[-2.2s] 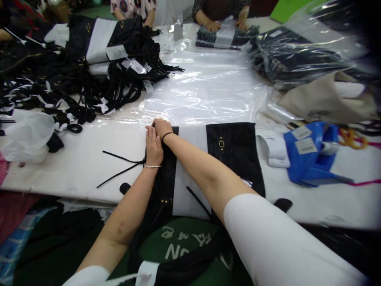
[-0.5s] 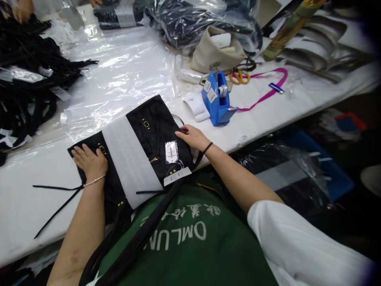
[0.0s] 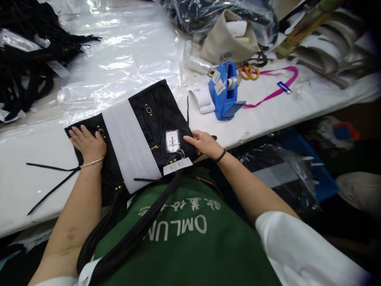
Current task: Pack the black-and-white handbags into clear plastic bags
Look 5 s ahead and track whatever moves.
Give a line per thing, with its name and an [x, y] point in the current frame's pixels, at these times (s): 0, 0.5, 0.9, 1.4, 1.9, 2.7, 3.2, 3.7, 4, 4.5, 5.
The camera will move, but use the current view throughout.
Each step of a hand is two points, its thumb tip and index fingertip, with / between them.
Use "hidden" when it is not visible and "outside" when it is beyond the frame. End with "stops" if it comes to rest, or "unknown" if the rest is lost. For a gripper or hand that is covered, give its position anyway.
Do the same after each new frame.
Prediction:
black handbag with white wrap: [129, 145] [132, 147] [130, 146] [134, 148] [141, 151] [140, 154] [138, 155] stops
clear plastic bag: [122, 60] [122, 60] [122, 60] [122, 60] [122, 60] [127, 62] [129, 64] [123, 62] [117, 63] [115, 67] [121, 70]
left hand: [99, 135]/[81, 127] [99, 134]/[81, 127] [100, 134]/[82, 127] [101, 135]/[83, 127] [101, 135]/[86, 127] [119, 105]/[120, 105] [106, 77]/[103, 77] [107, 76]/[105, 83] [103, 102]/[102, 108] [91, 98]/[87, 105] [80, 73]/[97, 84]
right hand: [182, 138]/[189, 142] [186, 141]/[195, 149] [192, 151]/[194, 151] [190, 143]/[196, 144] [150, 106]/[154, 92] [151, 106]/[155, 93] [151, 106]/[154, 92] [126, 98]/[124, 101] [133, 86]/[130, 90] [128, 103]/[137, 112] [116, 112]/[115, 92]

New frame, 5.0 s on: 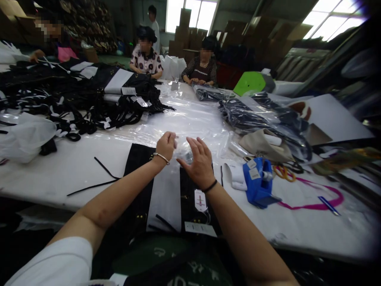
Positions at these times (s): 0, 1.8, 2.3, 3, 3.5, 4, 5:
black handbag with white wrap: [167, 193] [169, 192] [171, 194] [169, 192] [169, 192] [169, 192] [179, 167]
clear plastic bag: [188, 133] [182, 130] [181, 134] [179, 143] [177, 159] [174, 185] [182, 164]
left hand: [175, 133]/[177, 139] [136, 143]/[137, 147] [136, 147]/[134, 148] [131, 159]/[129, 159] [123, 189]/[123, 190] [111, 230]/[113, 235] unknown
right hand: [179, 159]/[183, 146] [209, 153]/[205, 151] [213, 157]/[209, 155] [211, 165]/[209, 163] [224, 198]/[219, 191] [236, 233]/[229, 222] [227, 220]/[226, 214]

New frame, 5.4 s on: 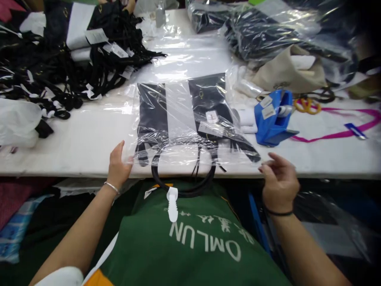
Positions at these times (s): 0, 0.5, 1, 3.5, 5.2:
black handbag with white wrap: [180, 114] [181, 115] [176, 114] [169, 111] [175, 110]
clear plastic bag: [185, 123] [184, 122] [175, 130] [165, 135] [172, 127]
left hand: [132, 157]/[127, 143] [132, 151]/[132, 141] [118, 178]/[121, 164] [162, 167]/[167, 163] [215, 132]/[212, 133]
right hand: [257, 169]/[260, 159] [171, 137]/[163, 129] [172, 132]/[165, 125] [221, 176]/[226, 159] [243, 159]/[232, 149]

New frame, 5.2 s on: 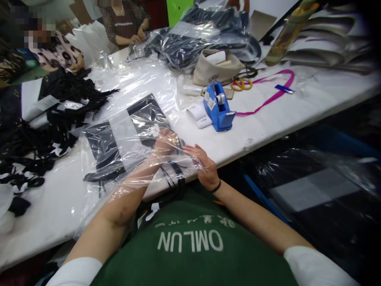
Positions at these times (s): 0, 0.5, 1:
clear plastic bag: [131, 155] [131, 161] [133, 163]
right hand: [195, 158]/[184, 153] [196, 171]/[185, 164] [205, 171]/[195, 164]

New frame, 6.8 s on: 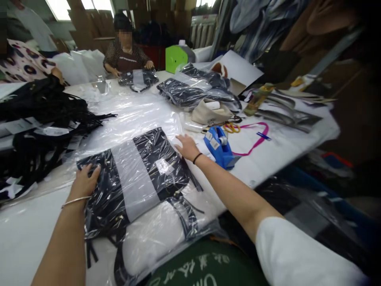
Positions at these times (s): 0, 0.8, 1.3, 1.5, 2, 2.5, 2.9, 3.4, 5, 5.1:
white barcode label sheet: [200, 157] [200, 157] [191, 148] [201, 160] [173, 211] [186, 224] [192, 191] [205, 156] [200, 153] [200, 153]
small barcode sticker: hidden hidden hidden hidden [166, 216] [185, 231] [174, 209] [172, 209] [103, 161] [102, 163]
left hand: [101, 167]/[94, 163] [197, 185]/[196, 180] [191, 192]/[190, 187] [190, 190]/[187, 186] [166, 210]/[164, 209] [184, 228]/[184, 220] [166, 206]/[165, 201] [167, 202]/[166, 200] [113, 181]/[109, 172] [113, 181]/[109, 173]
right hand: [174, 145]/[175, 137] [199, 159]/[197, 143] [195, 145]/[192, 147] [200, 161]/[193, 161] [182, 229]/[176, 219] [187, 227]/[191, 230] [201, 199]/[193, 191] [214, 162]/[217, 149] [108, 157]/[112, 160] [108, 159]/[113, 162]

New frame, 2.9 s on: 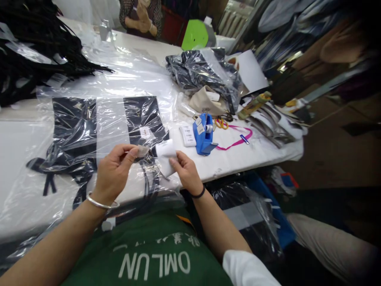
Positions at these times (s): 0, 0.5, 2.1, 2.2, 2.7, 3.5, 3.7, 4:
white barcode label sheet: [166, 156] [189, 136] [186, 134] stops
small barcode sticker: [142, 151] [141, 153] [85, 106] [84, 109] [84, 113] [80, 114] stops
left hand: [136, 152]/[138, 151] [139, 151]/[139, 153] [92, 132]/[90, 123] [92, 132]/[90, 123] [92, 132]/[91, 123] [84, 130]/[85, 121] [84, 130]/[84, 122] [80, 127]/[82, 123]
right hand: [171, 160]/[166, 155] [194, 140]/[201, 131] [92, 106]/[97, 112] [92, 108]/[96, 114] [92, 112]/[96, 116] [86, 124]/[87, 115] [88, 128]/[88, 121] [121, 142]/[125, 132]

